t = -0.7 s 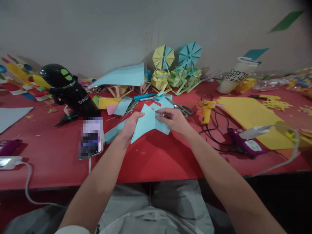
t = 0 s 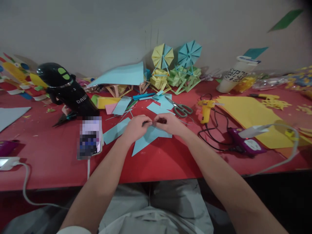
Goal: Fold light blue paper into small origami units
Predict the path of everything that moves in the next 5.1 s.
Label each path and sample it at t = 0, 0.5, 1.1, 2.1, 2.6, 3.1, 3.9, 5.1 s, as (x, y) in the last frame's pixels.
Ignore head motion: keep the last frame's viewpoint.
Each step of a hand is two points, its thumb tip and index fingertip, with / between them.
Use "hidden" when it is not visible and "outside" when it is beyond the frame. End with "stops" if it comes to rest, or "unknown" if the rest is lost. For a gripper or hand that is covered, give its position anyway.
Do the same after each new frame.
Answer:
light blue paper sheet: (149, 135) (146, 133) (143, 128) (146, 126) (160, 127) (163, 124) (150, 139) (150, 140)
left hand: (150, 122)/(153, 125) (146, 122)/(150, 124) (141, 119)/(144, 121) (142, 115)/(142, 119) (151, 120)/(150, 122) (154, 114)/(158, 124) (149, 126)/(151, 119) (149, 126)/(152, 122)
right hand: (154, 124)/(155, 125) (157, 125)/(158, 127) (164, 124)/(166, 127) (158, 117)/(162, 121) (160, 109)/(161, 110) (158, 111)/(160, 113) (157, 119)/(157, 118) (161, 122)/(158, 121)

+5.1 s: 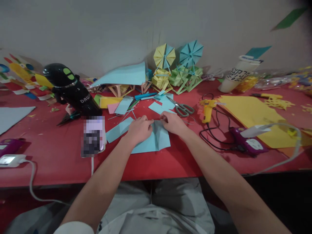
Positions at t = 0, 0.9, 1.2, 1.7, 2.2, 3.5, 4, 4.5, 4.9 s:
light blue paper sheet: (152, 139) (152, 135) (151, 135) (150, 133) (149, 133) (149, 129) stops
left hand: (150, 126)/(153, 121) (150, 123)/(151, 120) (150, 124)/(152, 121) (149, 121)/(150, 120) (149, 123)/(150, 121) (151, 127)/(149, 120) (151, 127)/(149, 117) stops

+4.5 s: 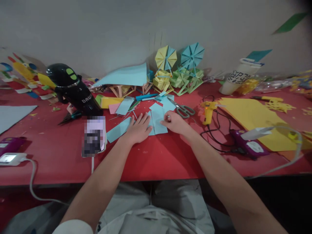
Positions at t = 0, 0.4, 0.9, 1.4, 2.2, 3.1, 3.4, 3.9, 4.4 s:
light blue paper sheet: (150, 127) (150, 127) (150, 126) (149, 125) (151, 120) (159, 114) (162, 111) (154, 109) (156, 114)
light blue paper strip: (159, 122) (159, 122) (160, 122) (161, 118) (168, 126) stops
left hand: (152, 126)/(150, 117) (152, 126)/(150, 116) (153, 126)/(150, 116) (152, 125)/(150, 115) (153, 121)/(155, 113) (155, 125)/(150, 117) (155, 123)/(152, 123) (144, 111)/(139, 117) (142, 115)/(145, 113)
right hand: (161, 122)/(165, 120) (162, 122)/(165, 121) (161, 128)/(166, 123) (164, 123)/(169, 120) (154, 118)/(156, 124) (164, 106)/(168, 113) (168, 104)/(171, 111) (165, 108)/(171, 112) (169, 109)/(171, 108)

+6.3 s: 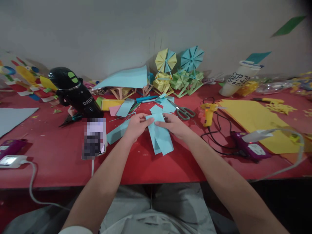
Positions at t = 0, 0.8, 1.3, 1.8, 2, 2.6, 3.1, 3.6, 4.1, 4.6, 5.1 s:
light blue paper sheet: (161, 135) (163, 133) (163, 133) (163, 133) (163, 133) (163, 133) (162, 132) (162, 130) (162, 132) (162, 130) (159, 128)
left hand: (157, 120)/(152, 120) (156, 118)/(152, 116) (156, 117)/(152, 115) (156, 117)/(153, 115) (156, 117)/(153, 115) (156, 116)/(153, 116) (154, 115)/(152, 115) (154, 115)/(152, 115) (155, 116)/(152, 116) (153, 115)/(150, 115) (150, 114)/(147, 113)
right hand: (154, 123)/(155, 119) (156, 118)/(159, 117) (157, 118)/(159, 117) (157, 118)/(159, 117) (157, 118)/(160, 117) (157, 118)/(160, 117) (160, 112)/(167, 119) (163, 110)/(163, 115) (163, 110)/(163, 112) (161, 113)/(163, 117) (160, 114)/(164, 120)

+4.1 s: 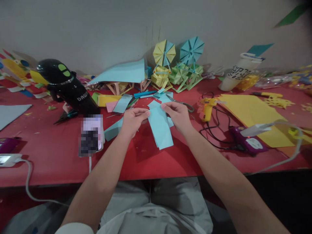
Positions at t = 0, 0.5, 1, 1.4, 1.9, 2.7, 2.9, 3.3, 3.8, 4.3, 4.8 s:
light blue paper sheet: (160, 127) (159, 126) (157, 124) (154, 121) (153, 119) (146, 113) (143, 111) (142, 110) (154, 113) (158, 128) (159, 132)
left hand: (152, 112)/(149, 111) (150, 111)/(148, 110) (147, 109)/(145, 109) (145, 108)/(142, 108) (142, 107)/(140, 106) (132, 102)/(129, 102) (129, 101)/(127, 101) (128, 100)/(125, 100) (140, 105)/(137, 105) (151, 114)/(149, 115) (152, 121)/(153, 124)
right hand: (161, 105)/(161, 108) (159, 108)/(161, 113) (158, 109)/(162, 115) (156, 112)/(162, 118) (156, 113)/(167, 120) (156, 114)/(166, 120) (156, 115)/(162, 120) (156, 115)/(163, 120) (159, 109)/(164, 116) (160, 120)/(163, 124) (160, 124)/(161, 127)

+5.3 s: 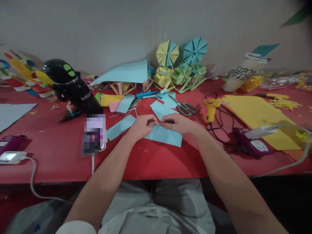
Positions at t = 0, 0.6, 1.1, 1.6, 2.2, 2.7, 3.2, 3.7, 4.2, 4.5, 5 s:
light blue paper sheet: (163, 135) (152, 127) (154, 125) (155, 128) (155, 129) (154, 125) (162, 115) (158, 128) (161, 131) (149, 120) (155, 123)
left hand: (156, 123)/(158, 125) (143, 116)/(145, 119) (145, 116)/(146, 118) (150, 119)/(152, 119) (153, 119)/(155, 119) (147, 117)/(148, 117) (141, 113)/(140, 114) (152, 116)/(151, 117) (151, 117)/(152, 119) (139, 110)/(139, 112) (145, 111)/(145, 113)
right hand: (161, 125)/(163, 128) (167, 122)/(170, 126) (162, 116)/(162, 120) (158, 120)/(157, 123) (158, 120)/(154, 122) (161, 117)/(157, 120) (172, 110)/(169, 114) (164, 119)/(161, 118) (162, 123)/(163, 125) (172, 119)/(173, 122) (161, 119)/(160, 121)

